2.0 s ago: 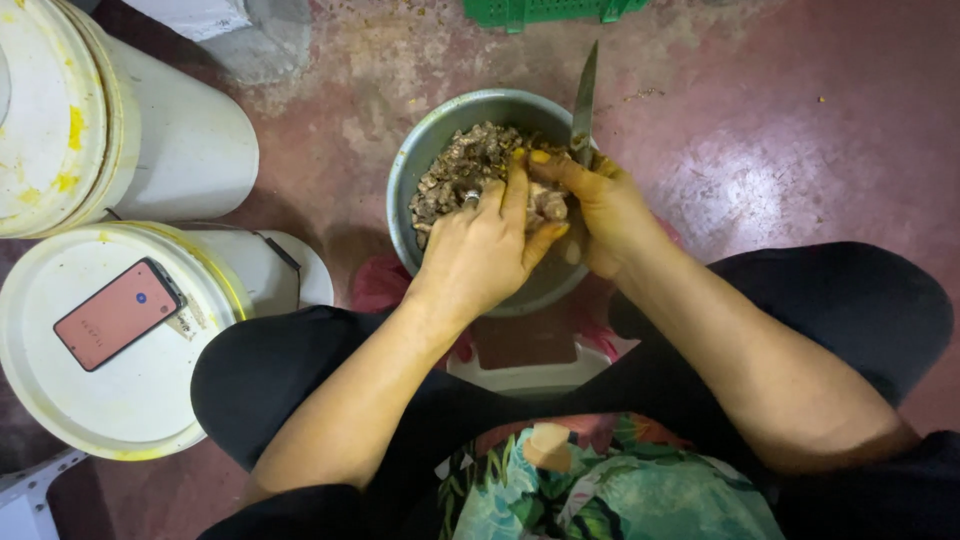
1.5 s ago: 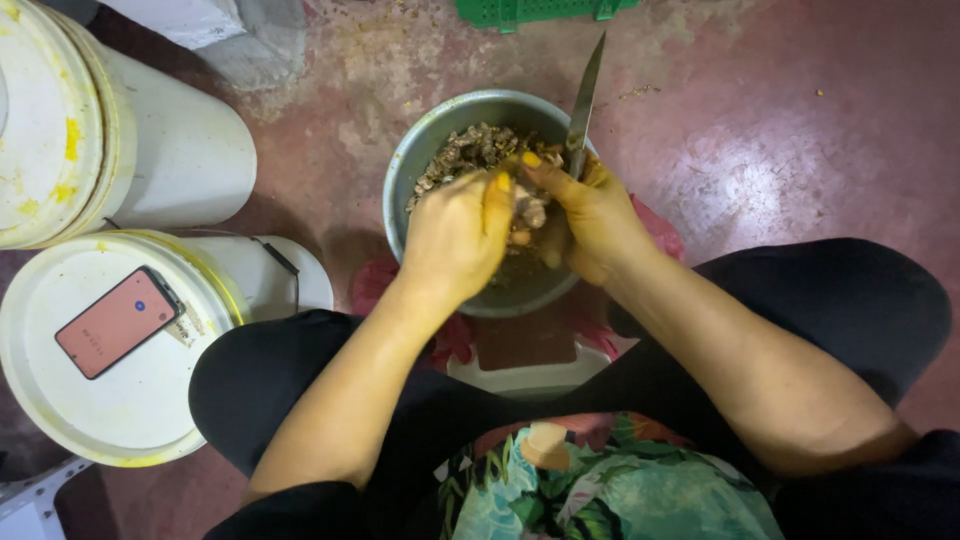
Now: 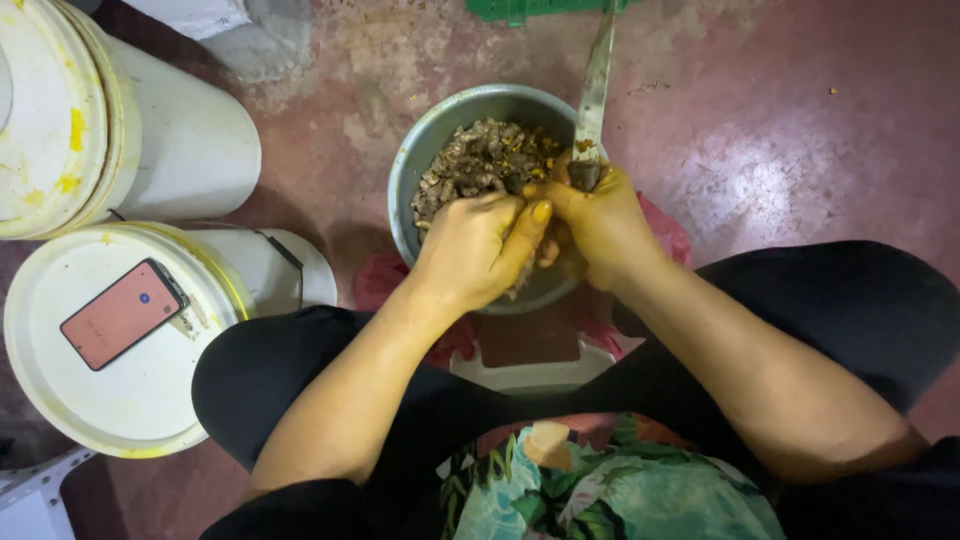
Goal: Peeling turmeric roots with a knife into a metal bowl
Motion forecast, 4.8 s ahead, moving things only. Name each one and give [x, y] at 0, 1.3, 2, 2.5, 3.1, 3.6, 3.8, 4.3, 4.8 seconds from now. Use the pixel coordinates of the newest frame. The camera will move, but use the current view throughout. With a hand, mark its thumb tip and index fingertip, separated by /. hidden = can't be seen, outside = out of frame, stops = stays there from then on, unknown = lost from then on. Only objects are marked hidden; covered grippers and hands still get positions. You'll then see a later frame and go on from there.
steel knife with dark handle: [593, 108] [501, 144] [496, 166] [484, 173] [484, 173] [478, 177] [507, 124] [494, 163] [508, 112]
large turmeric root: [528, 247] [463, 164] [464, 168] [467, 182] [473, 182] [470, 178] [480, 175] [473, 165] [466, 163]
left hand: [551, 212]/[516, 245] [453, 126]/[478, 150] [356, 116]/[481, 114] [370, 132]/[456, 154] [393, 131]/[489, 143] [401, 131]/[482, 153] [413, 127]/[506, 137] [423, 122]/[492, 144] [442, 123]/[478, 148]
right hand: [529, 188]/[550, 194] [527, 178]/[531, 158] [511, 220]/[522, 200] [514, 212]/[517, 185] [518, 211]/[522, 177] [531, 214]/[517, 164] [528, 184]/[532, 152] [515, 209]/[517, 179] [530, 165]/[526, 141]

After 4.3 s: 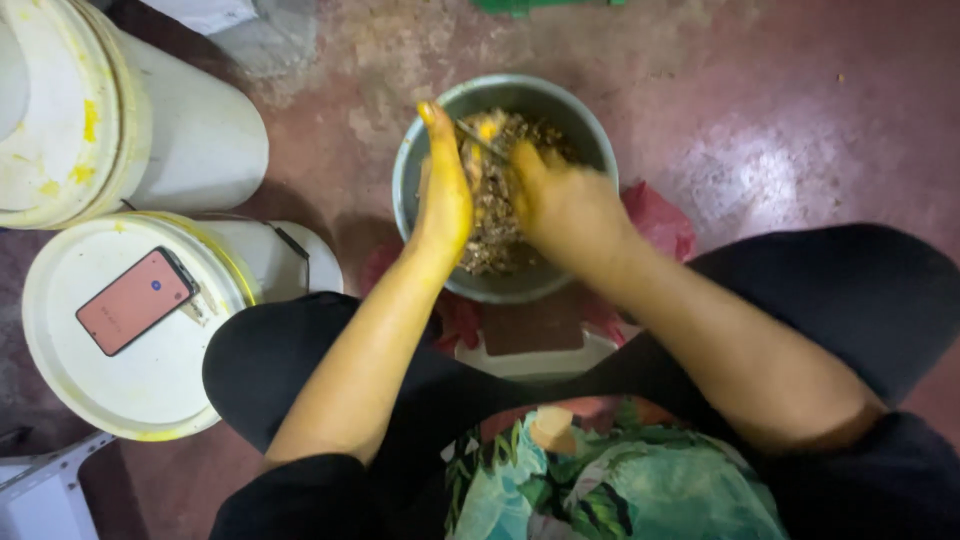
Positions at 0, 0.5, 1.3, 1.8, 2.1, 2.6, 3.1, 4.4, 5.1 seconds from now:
steel knife with dark handle: [497, 153] [510, 101] [500, 123] [472, 159] [474, 177] [481, 147] [477, 175] [476, 182] [450, 221]
left hand: [426, 109]/[494, 133] [445, 112]/[481, 137] [401, 101]/[503, 128] [401, 99]/[512, 114] [391, 102]/[490, 130] [449, 109]/[498, 93] [474, 109]/[518, 107] [481, 119]/[526, 124] [455, 118]/[491, 99]
right hand: [518, 198]/[519, 169] [531, 154]/[527, 130] [511, 158]/[533, 175] [489, 175]/[505, 189] [487, 188]/[518, 210] [484, 193]/[512, 161] [476, 198]/[520, 204] [472, 214]/[519, 212] [472, 234]/[495, 232]

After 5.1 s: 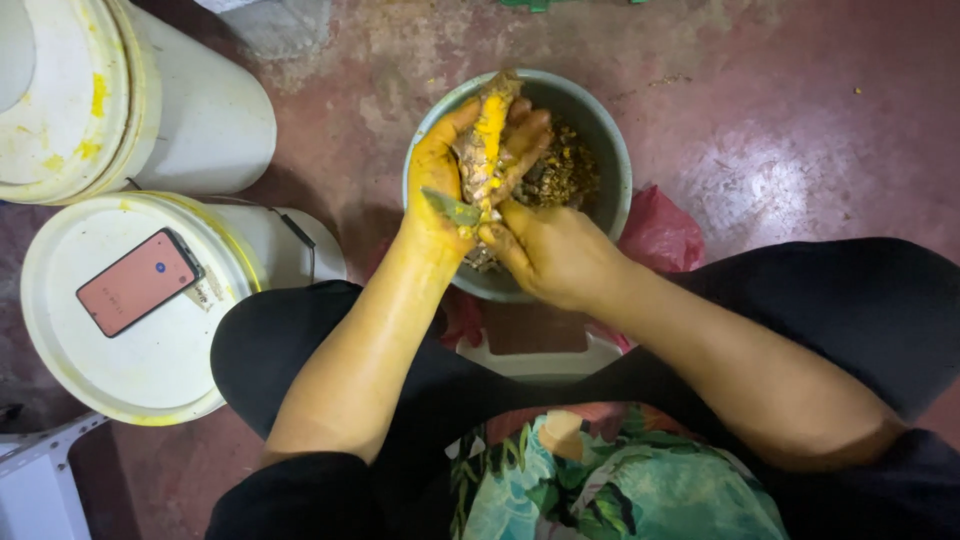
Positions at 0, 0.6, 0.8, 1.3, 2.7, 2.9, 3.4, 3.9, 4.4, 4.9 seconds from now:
steel knife with dark handle: [465, 214] [478, 192] [473, 188] [489, 175] [476, 199] [473, 207] [501, 148] [488, 156] [477, 169] [520, 123]
large turmeric root: [486, 143] [482, 144] [480, 133] [477, 138] [479, 148] [479, 148] [499, 190] [498, 172] [497, 161] [516, 169]
left hand: [478, 109]/[515, 91] [478, 111]/[501, 87] [471, 93]/[507, 73] [466, 95]/[502, 79] [456, 95]/[509, 93] [458, 100]/[495, 119] [474, 133]/[489, 154] [483, 133]/[509, 118] [475, 119]/[500, 111] [494, 124]/[515, 121]
right hand: [488, 229]/[510, 227] [494, 218]/[526, 232] [495, 214]/[533, 231] [502, 207]/[535, 212] [506, 230]/[495, 159] [505, 224]/[504, 143] [518, 185]/[515, 109] [511, 183]/[499, 118] [507, 197]/[502, 116] [534, 156]/[536, 85]

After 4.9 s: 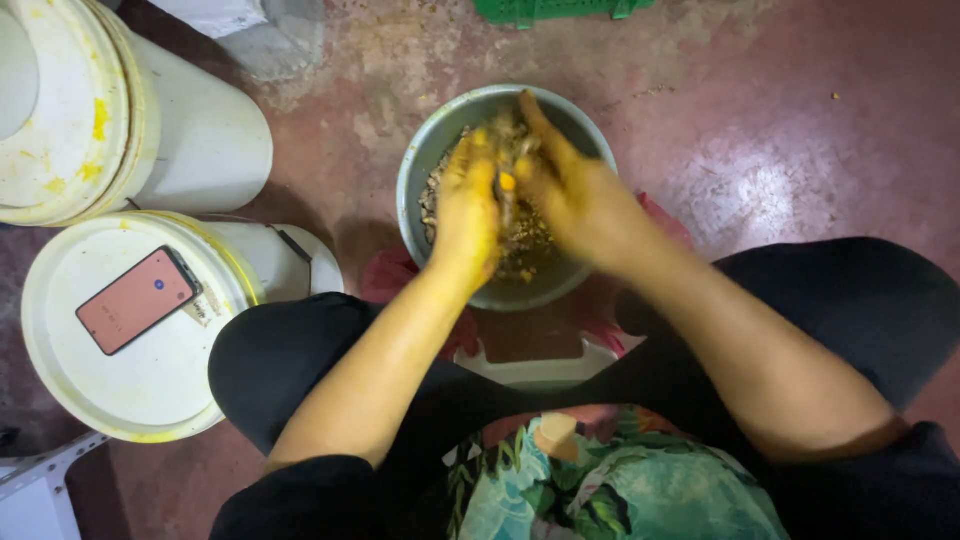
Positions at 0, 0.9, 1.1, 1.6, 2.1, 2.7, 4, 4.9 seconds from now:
steel knife with dark handle: [507, 135] [525, 128] [503, 138] [489, 164] [537, 104] [496, 133] [510, 121] [483, 156]
large turmeric root: [506, 180] [518, 188] [505, 185] [505, 175] [533, 204] [497, 189] [478, 184] [461, 189]
left hand: [483, 137]/[504, 134] [504, 161]/[515, 158] [489, 152]/[499, 166] [491, 154]/[513, 152] [512, 170]/[527, 178] [487, 145]/[506, 170] [459, 136]/[497, 151] [460, 159]/[485, 171]
right hand: [521, 166]/[521, 99] [531, 143]/[541, 89] [516, 163]/[531, 85] [515, 177]/[535, 96] [540, 130]/[539, 124] [516, 161]/[515, 108] [531, 151]/[534, 72] [517, 180]/[505, 109]

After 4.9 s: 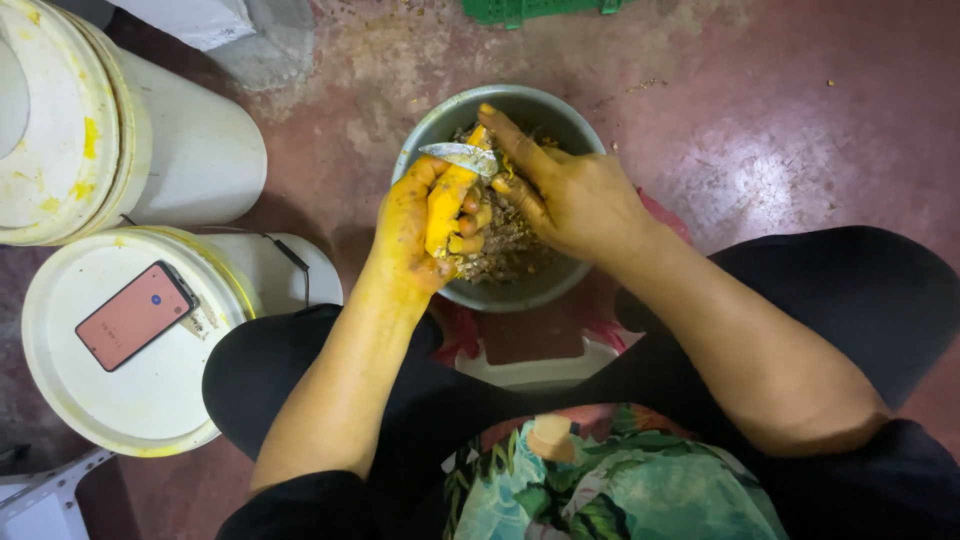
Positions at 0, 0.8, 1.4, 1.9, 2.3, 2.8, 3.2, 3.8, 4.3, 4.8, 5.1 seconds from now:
steel knife with dark handle: [471, 159] [474, 147] [482, 151] [487, 155] [475, 165] [489, 166] [502, 131] [507, 155] [486, 162] [469, 198] [478, 198]
large turmeric root: [451, 193] [454, 199] [445, 166] [462, 176] [468, 183] [459, 173] [468, 174] [471, 180] [469, 183] [463, 174] [463, 172]
left hand: [448, 163]/[474, 174] [457, 157]/[477, 173] [435, 127]/[455, 146] [450, 127]/[472, 153] [464, 145]/[485, 155] [437, 112]/[476, 123] [466, 121]/[488, 142] [475, 142]/[497, 154] [473, 145]/[481, 168] [468, 131]/[480, 134] [464, 128]/[476, 124]
right hand: [507, 182]/[491, 111] [502, 178]/[484, 112] [508, 184]/[511, 162] [501, 185]/[520, 177] [491, 190]/[515, 179] [480, 204]/[512, 187] [499, 170]/[535, 152] [515, 181]/[527, 172] [518, 189]/[529, 179] [493, 222]/[507, 209] [501, 220]/[516, 206]

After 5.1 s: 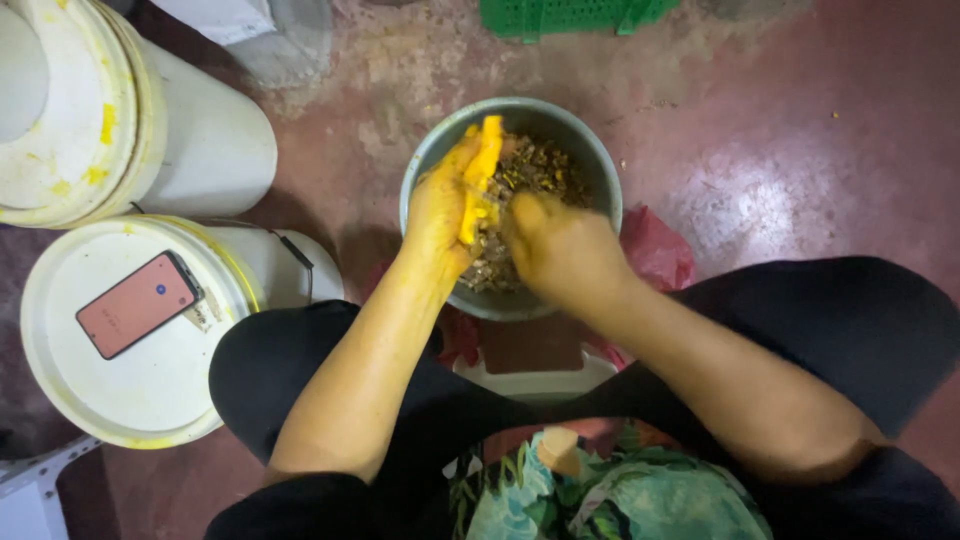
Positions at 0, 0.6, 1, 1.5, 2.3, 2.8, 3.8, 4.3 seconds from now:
steel knife with dark handle: [492, 204] [485, 178] [490, 198] [496, 188] [486, 219] [509, 191] [509, 163] [497, 189]
large turmeric root: [478, 177] [484, 169] [493, 174] [492, 176] [485, 168] [475, 168] [497, 184] [486, 177]
left hand: [483, 134]/[494, 130] [472, 119]/[499, 118] [491, 134]/[507, 131] [490, 134]/[504, 129] [478, 128]/[500, 150] [455, 108]/[507, 132] [492, 127]/[513, 150] [475, 112]/[507, 148]
right hand: [513, 226]/[529, 213] [486, 235]/[520, 193] [474, 251]/[512, 232] [475, 255]/[512, 184] [470, 254]/[498, 224] [489, 250]/[525, 183] [481, 264]/[530, 169] [484, 253]/[518, 193]

